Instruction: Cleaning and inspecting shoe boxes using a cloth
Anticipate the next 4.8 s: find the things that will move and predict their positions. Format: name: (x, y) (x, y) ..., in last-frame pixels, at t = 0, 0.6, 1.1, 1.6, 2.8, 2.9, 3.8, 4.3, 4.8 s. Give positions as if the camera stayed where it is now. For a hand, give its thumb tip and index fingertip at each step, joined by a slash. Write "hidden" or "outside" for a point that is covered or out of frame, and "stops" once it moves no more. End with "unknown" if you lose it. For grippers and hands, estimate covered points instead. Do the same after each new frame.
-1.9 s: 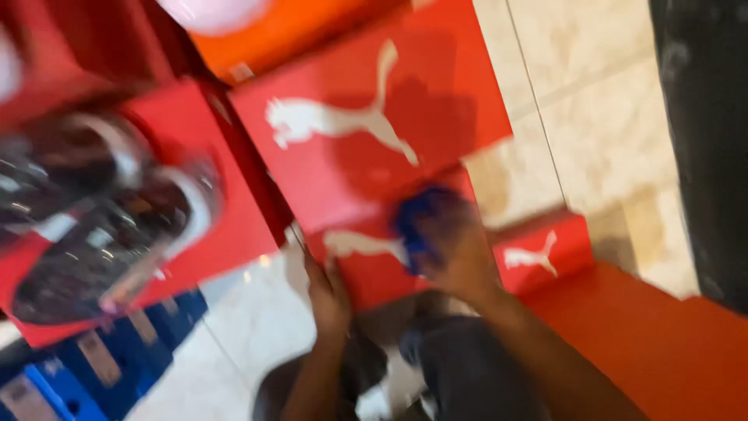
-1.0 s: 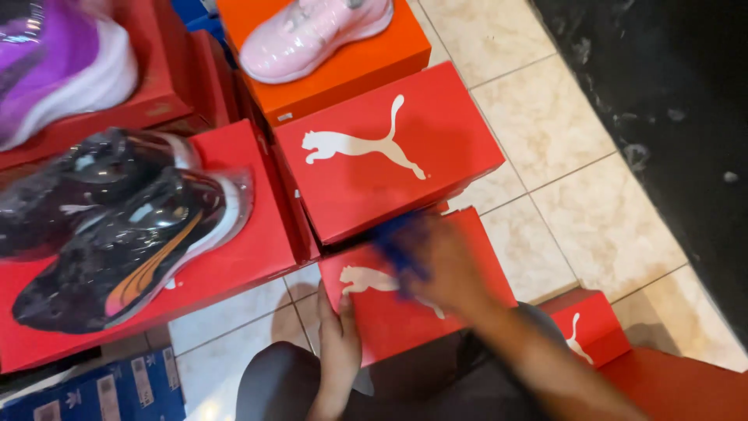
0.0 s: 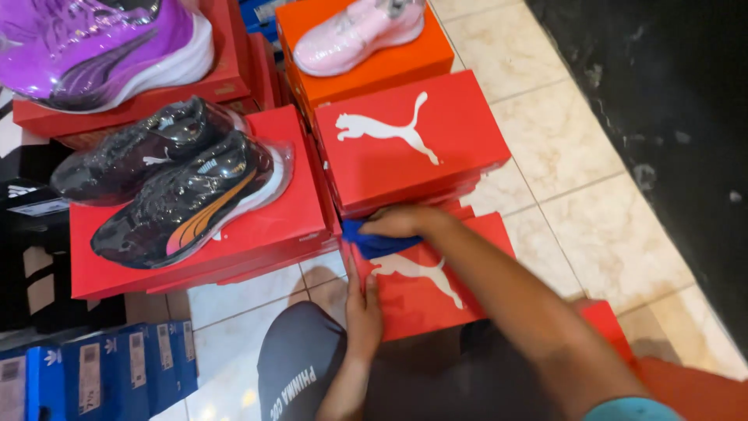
blue cloth: (376, 242) (409, 287) (484, 245) (492, 243) (479, 295) (413, 324) (402, 329) (353, 267) (349, 269)
red Puma shoe box: (432, 276) (445, 275) (433, 273) (428, 269) (437, 251) (440, 256) (439, 282) (430, 276) (429, 279)
left hand: (372, 279)/(354, 253) (374, 280)/(360, 253) (377, 274)/(360, 250) (371, 277)/(356, 249) (379, 267)/(359, 243) (381, 267)/(362, 242) (403, 367)/(392, 321) (364, 266)/(341, 245) (360, 271)/(337, 251)
right hand: (365, 228)/(368, 233) (422, 317)/(401, 278) (479, 264)/(479, 231) (485, 259)/(504, 219) (504, 268)/(475, 259) (433, 294)/(413, 288) (444, 337)/(399, 315) (437, 275)/(482, 220) (440, 283)/(483, 226)

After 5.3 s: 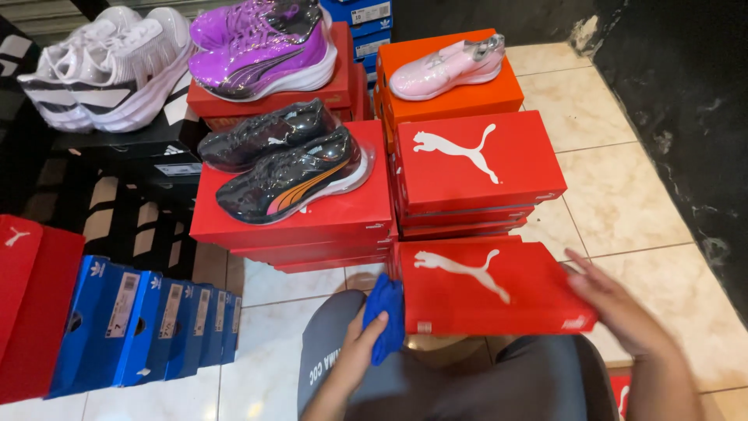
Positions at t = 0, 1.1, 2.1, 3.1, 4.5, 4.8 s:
blue cloth: (386, 316) (507, 220) (541, 220) (449, 209) (382, 354) (405, 365)
red Puma shoe box: (491, 284) (473, 274) (476, 268) (478, 266) (473, 303) (494, 305)
left hand: (383, 315)/(386, 293) (519, 252)/(540, 228) (559, 257)/(573, 231) (474, 233)/(480, 206) (397, 311)/(395, 300) (418, 324)/(424, 320)
right hand: (573, 277)/(566, 252) (544, 260)/(545, 249) (544, 261)/(545, 247) (548, 258)/(551, 246) (531, 303)/(530, 290) (557, 301)/(548, 283)

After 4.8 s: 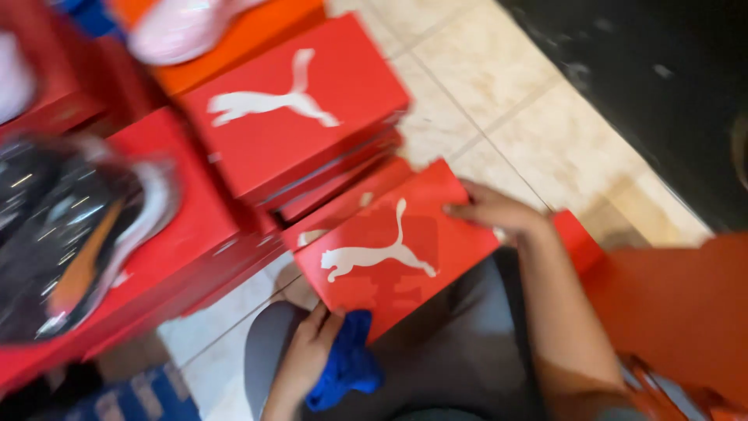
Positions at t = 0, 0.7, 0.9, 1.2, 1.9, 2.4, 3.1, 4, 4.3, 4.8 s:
blue cloth: (347, 360) (589, 313) (589, 322) (568, 350) (493, 328) (492, 328) (520, 298) (349, 255) (331, 271) (304, 271)
red Puma shoe box: (397, 251) (587, 218) (582, 236) (573, 265) (552, 283) (552, 287) (551, 278) (568, 283) stops
red Puma shoe box: (348, 206) (348, 206) (348, 206) (348, 206) (348, 206) (348, 206) (348, 206) (348, 206) (378, 255) (385, 268)
left hand: (338, 315)/(344, 301) (584, 277)/(590, 284) (589, 283)/(577, 297) (578, 310)/(563, 329) (538, 335)/(535, 325) (529, 345)/(522, 335) (558, 305)/(553, 308) (297, 275)/(267, 274) (304, 282)/(289, 270) (306, 290)/(294, 280)
right hand: (451, 211)/(436, 193) (617, 161)/(610, 167) (603, 183)/(598, 187) (592, 218)/(589, 219) (581, 246)/(580, 249) (582, 248)/(579, 252) (567, 250)/(570, 240) (349, 290)/(335, 257) (331, 298)/(317, 264) (285, 267)/(304, 256)

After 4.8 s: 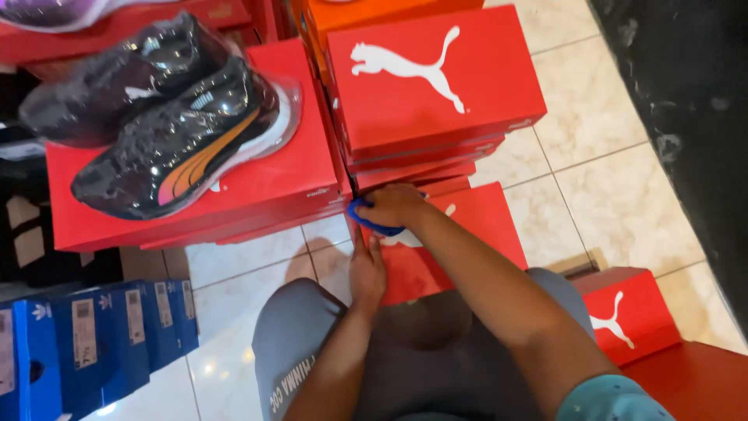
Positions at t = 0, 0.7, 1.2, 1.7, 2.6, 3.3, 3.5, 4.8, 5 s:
blue cloth: (372, 218) (391, 212) (431, 190) (456, 192) (495, 208) (453, 207) (445, 243) (506, 196) (505, 198)
red Puma shoe box: (442, 242) (443, 245) (446, 240) (452, 235) (445, 243) (445, 240) (444, 242) (436, 227) (439, 226)
left hand: (373, 234)/(358, 222) (375, 230)/(362, 219) (373, 229)/(364, 220) (387, 232)/(376, 221) (386, 231)/(373, 209) (374, 234)/(361, 212) (374, 233)/(360, 212) (441, 225)/(442, 198) (444, 225)/(446, 196)
right hand: (360, 207)/(373, 204) (373, 204)/(383, 204) (417, 208)/(423, 197) (429, 216)/(439, 187) (469, 240)/(472, 207) (442, 236)/(442, 206) (442, 278)/(436, 240) (498, 178)/(499, 174) (498, 177)/(496, 181)

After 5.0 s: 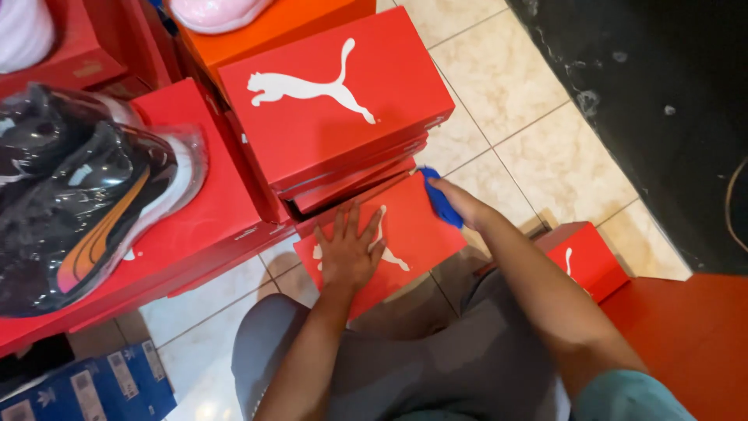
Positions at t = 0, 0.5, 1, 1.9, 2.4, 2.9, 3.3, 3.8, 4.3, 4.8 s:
blue cloth: (442, 200) (382, 315) (409, 292) (446, 270) (449, 313) (305, 274) (333, 264) (334, 255) (343, 343) (350, 254)
red Puma shoe box: (381, 243) (390, 244) (390, 240) (391, 243) (392, 241) (403, 249) (407, 248) (409, 246) (423, 261) (403, 224)
left hand: (383, 243)/(380, 213) (394, 240)/(389, 211) (393, 240)/(388, 211) (393, 241)/(389, 213) (390, 238)/(389, 209) (335, 286)/(308, 268) (326, 246)/(315, 237) (328, 235)/(319, 228) (330, 303)/(341, 301) (375, 266)/(338, 234)
right hand: (430, 181)/(431, 184) (461, 253)/(440, 255) (446, 242)/(420, 239) (469, 245)/(454, 239) (493, 285)/(468, 271) (406, 244)/(417, 212) (429, 233)/(464, 192) (433, 234)/(467, 198) (474, 226)/(485, 208) (494, 179)/(475, 165)

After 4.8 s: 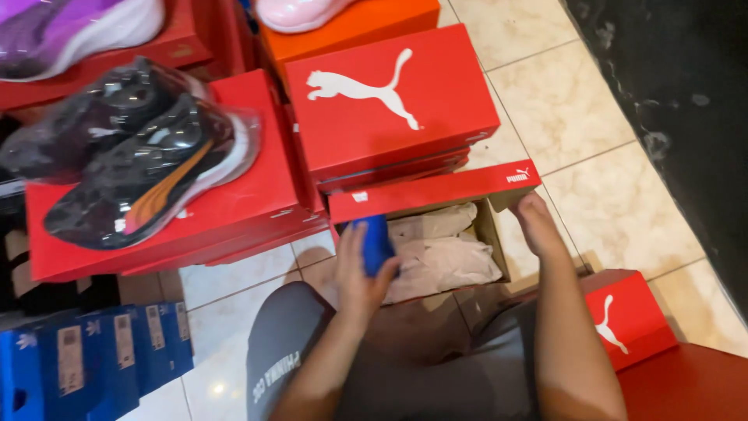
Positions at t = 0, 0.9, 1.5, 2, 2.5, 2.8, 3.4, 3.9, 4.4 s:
blue cloth: (374, 243) (413, 198) (418, 196) (415, 195) (364, 204) (464, 197) (470, 184) (366, 195) (292, 359)
red Puma shoe box: (432, 232) (422, 227) (418, 231) (416, 227) (419, 231) (417, 233) (424, 234) (426, 232) (441, 266)
left hand: (395, 258)/(366, 223) (442, 215)/(441, 194) (441, 215)/(451, 196) (442, 221)/(458, 201) (400, 225)/(400, 199) (474, 219)/(485, 202) (481, 204)/(496, 191) (381, 217)/(399, 200) (278, 286)/(314, 318)
right hand: (529, 199)/(513, 184) (488, 208)/(487, 185) (487, 210)/(483, 192) (487, 217)/(484, 193) (489, 217)/(485, 190) (488, 218)/(483, 189) (491, 216)/(485, 189) (490, 219)/(489, 191) (528, 212)/(503, 214)

